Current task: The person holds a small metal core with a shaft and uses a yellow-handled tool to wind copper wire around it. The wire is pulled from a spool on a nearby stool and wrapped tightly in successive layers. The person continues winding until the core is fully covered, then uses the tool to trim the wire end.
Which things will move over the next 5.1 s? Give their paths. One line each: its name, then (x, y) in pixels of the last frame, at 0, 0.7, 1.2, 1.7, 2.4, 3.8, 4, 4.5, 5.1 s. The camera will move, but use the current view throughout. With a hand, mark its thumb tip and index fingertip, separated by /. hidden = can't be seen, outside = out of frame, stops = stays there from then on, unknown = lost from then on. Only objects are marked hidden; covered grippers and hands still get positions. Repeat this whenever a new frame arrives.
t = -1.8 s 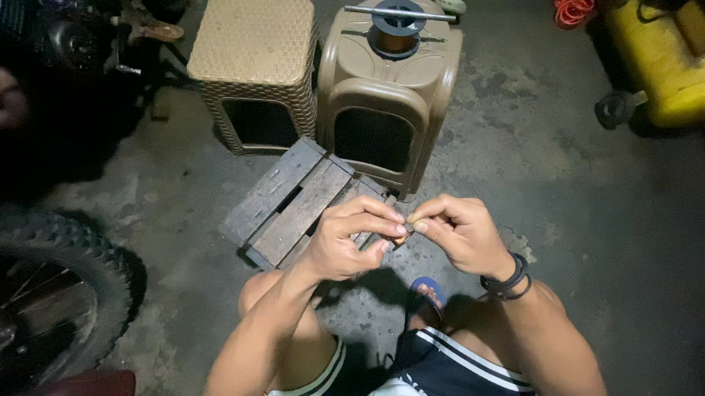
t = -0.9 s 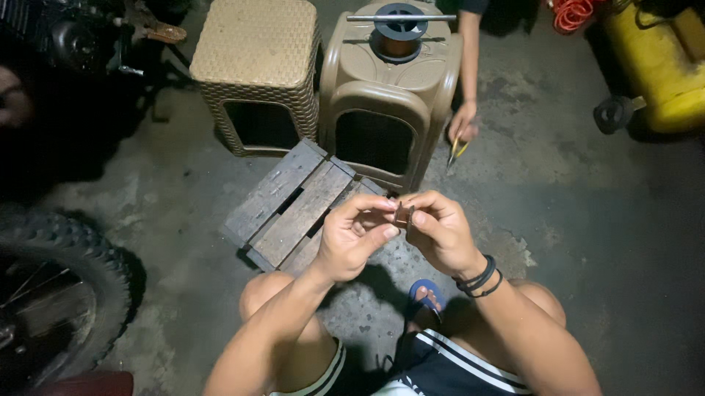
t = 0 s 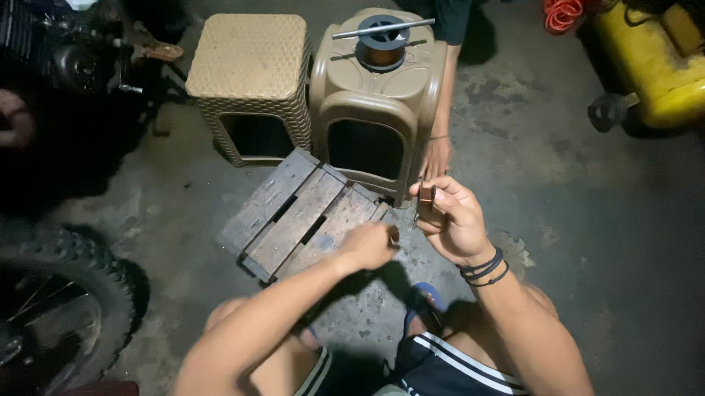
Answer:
small bobbin wound with copper wire: (426, 201) (440, 176) (436, 164) (441, 148) (486, 134) (470, 146) (470, 147) (437, 181) (418, 200)
yellow-handled pliers: (413, 219) (413, 219) (413, 219) (413, 219) (397, 240) (406, 292) (424, 304) (374, 238) (383, 229)
left hand: (397, 255)/(391, 246) (409, 250)/(407, 245) (414, 248)/(421, 240) (418, 239)/(414, 237) (404, 256)/(404, 257) (398, 288)/(399, 287) (412, 303)/(408, 300) (346, 223)/(355, 201) (358, 212)/(362, 192)
right hand: (433, 194)/(424, 187) (448, 172)/(438, 165) (445, 160)/(434, 158) (451, 146)/(437, 143) (496, 132)/(484, 128) (481, 143)/(473, 134) (481, 145)/(471, 141) (445, 175)/(433, 170) (425, 195)/(415, 190)

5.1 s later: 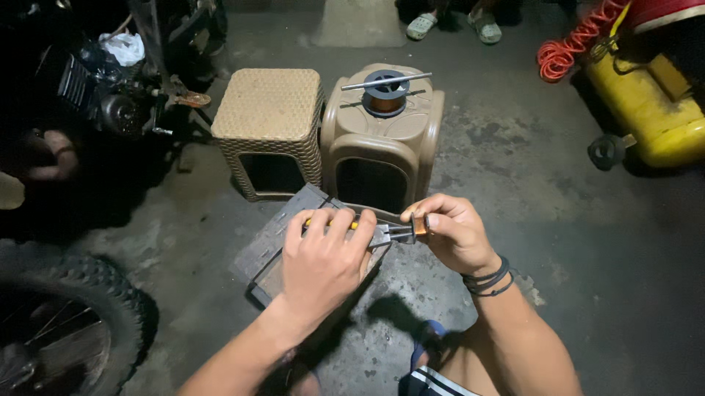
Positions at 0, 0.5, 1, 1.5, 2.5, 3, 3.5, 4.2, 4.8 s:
small bobbin wound with copper wire: (420, 224) (403, 235) (402, 243) (394, 246) (398, 249) (379, 225) (366, 221) (361, 212) (366, 214)
yellow-handled pliers: (374, 234) (378, 237) (376, 246) (365, 248) (369, 254) (354, 236) (346, 230) stops
left hand: (363, 233)/(366, 216) (369, 235)/(370, 218) (355, 247)/(355, 248) (360, 252)/(344, 243) (370, 260)/(353, 244) (356, 241)/(337, 229) (348, 235)/(332, 223) (345, 229)/(339, 201) (354, 230)/(326, 216)
right hand: (426, 219)/(417, 216) (409, 227)/(400, 225) (408, 233)/(399, 234) (399, 236)/(391, 236) (406, 236)/(396, 238) (383, 238)/(385, 242) (377, 244)/(372, 242) (383, 242)/(376, 240) (386, 252)/(381, 251)

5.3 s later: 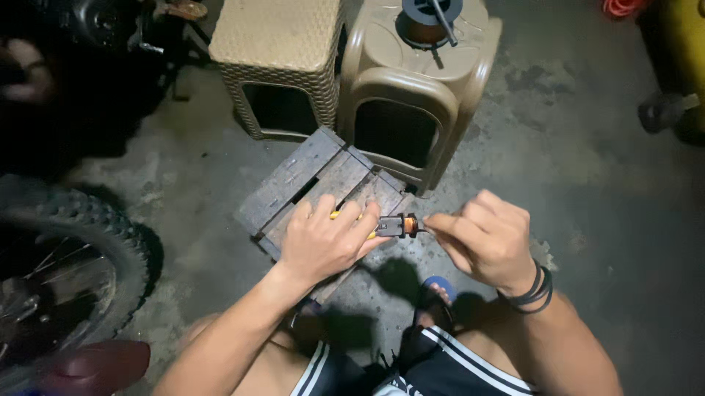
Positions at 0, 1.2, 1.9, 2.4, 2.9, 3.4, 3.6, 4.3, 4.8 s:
small bobbin wound with copper wire: (409, 225) (400, 185) (400, 187) (414, 210) (396, 192) (404, 198) (407, 202) (416, 222) (403, 196)
yellow-handled pliers: (381, 227) (364, 189) (369, 191) (382, 210) (365, 196) (373, 202) (375, 205) (383, 223) (372, 202)
left hand: (385, 234)/(369, 209) (379, 199)/(362, 161) (378, 202)/(361, 168) (393, 223)/(374, 187) (377, 209)/(353, 173) (382, 213)/(361, 181) (386, 216)/(366, 184) (393, 239)/(373, 199) (381, 213)/(358, 182)
right hand: (436, 229)/(431, 224) (403, 186)/(403, 187) (436, 209)/(425, 207) (427, 166)/(418, 168) (396, 207)/(404, 213) (423, 219)/(416, 219) (425, 218)/(419, 220) (412, 196)/(406, 198) (419, 228)/(414, 226)

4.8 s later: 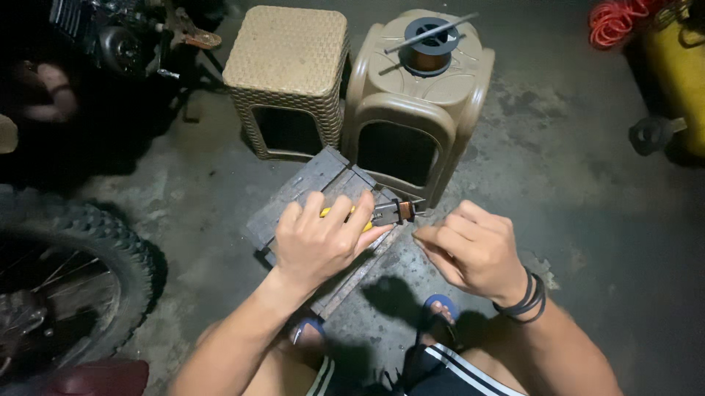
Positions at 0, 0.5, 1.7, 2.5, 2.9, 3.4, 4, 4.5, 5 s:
small bobbin wound with copper wire: (405, 210) (419, 232) (414, 226) (400, 213) (406, 224) (420, 242) (397, 211) (412, 237) (397, 221)
yellow-handled pliers: (377, 216) (389, 232) (384, 229) (370, 219) (377, 227) (388, 242) (366, 216) (381, 238) (365, 224)
left hand: (385, 226)/(363, 196) (398, 244)/(378, 212) (393, 242)/(373, 210) (378, 230)/(357, 199) (388, 238)/(365, 207) (387, 249)/(376, 220) (350, 213)/(343, 208) (369, 233)/(359, 226) (353, 224)/(344, 214)
right hand: (422, 240)/(416, 238) (429, 197)/(422, 198) (432, 217)/(425, 218) (401, 243)/(402, 246) (427, 248)/(422, 243) (415, 204)/(408, 204) (408, 250)/(405, 247) (424, 198)/(416, 198) (400, 233)/(403, 237)

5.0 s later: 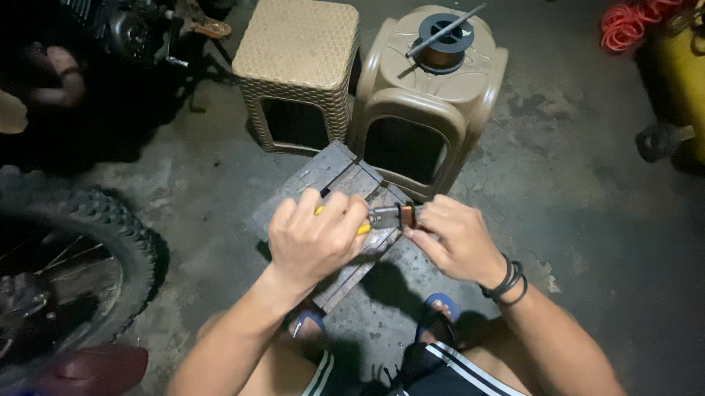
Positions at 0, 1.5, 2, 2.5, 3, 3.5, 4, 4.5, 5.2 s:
small bobbin wound with copper wire: (408, 217) (404, 207) (425, 233) (422, 236) (407, 211) (425, 234) (413, 219) (414, 218) (429, 240)
yellow-handled pliers: (374, 218) (373, 212) (393, 232) (389, 234) (376, 214) (393, 234) (379, 222) (382, 222) (395, 240)
left hand: (363, 218)/(353, 207) (360, 211)/(349, 204) (382, 229)/(372, 220) (374, 228)/(365, 222) (362, 214)/(351, 204) (375, 227)/(367, 219) (364, 219)/(356, 209) (368, 215)/(357, 211) (378, 236)/(370, 226)
right hand: (409, 229)/(411, 233) (410, 242)/(407, 242) (431, 213)/(427, 210) (418, 212)/(412, 218) (421, 244)/(416, 245) (432, 207)/(424, 207) (414, 232)/(416, 236) (433, 239)/(424, 234) (424, 194)/(416, 195)

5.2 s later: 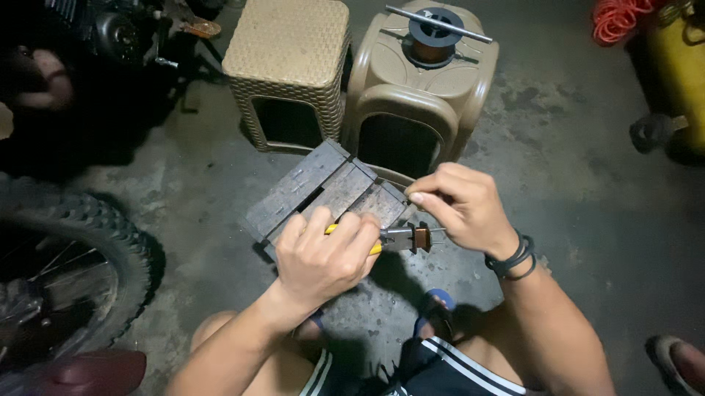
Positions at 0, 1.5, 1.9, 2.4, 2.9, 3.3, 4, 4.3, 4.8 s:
small bobbin wound with copper wire: (421, 238) (417, 234) (394, 205) (412, 221) (422, 238) (398, 210) (416, 227) (421, 240) (393, 202)
yellow-handled pliers: (387, 238) (383, 236) (363, 211) (379, 225) (389, 238) (366, 213) (382, 231) (385, 240) (362, 209)
left hand: (370, 235)/(362, 225) (364, 233)/(358, 224) (348, 211)/(336, 203) (364, 222)/(355, 212) (370, 234)/(364, 224) (351, 214)/(341, 206) (366, 230)/(357, 219) (366, 238)/(360, 226) (348, 208)/(337, 202)
right hand: (415, 191)/(407, 193) (407, 200)/(401, 203) (402, 242)/(399, 239) (428, 216)/(420, 215) (414, 190)/(407, 189) (399, 231)/(397, 232) (424, 209)/(420, 208) (411, 197)/(404, 199) (395, 239)/(394, 239)

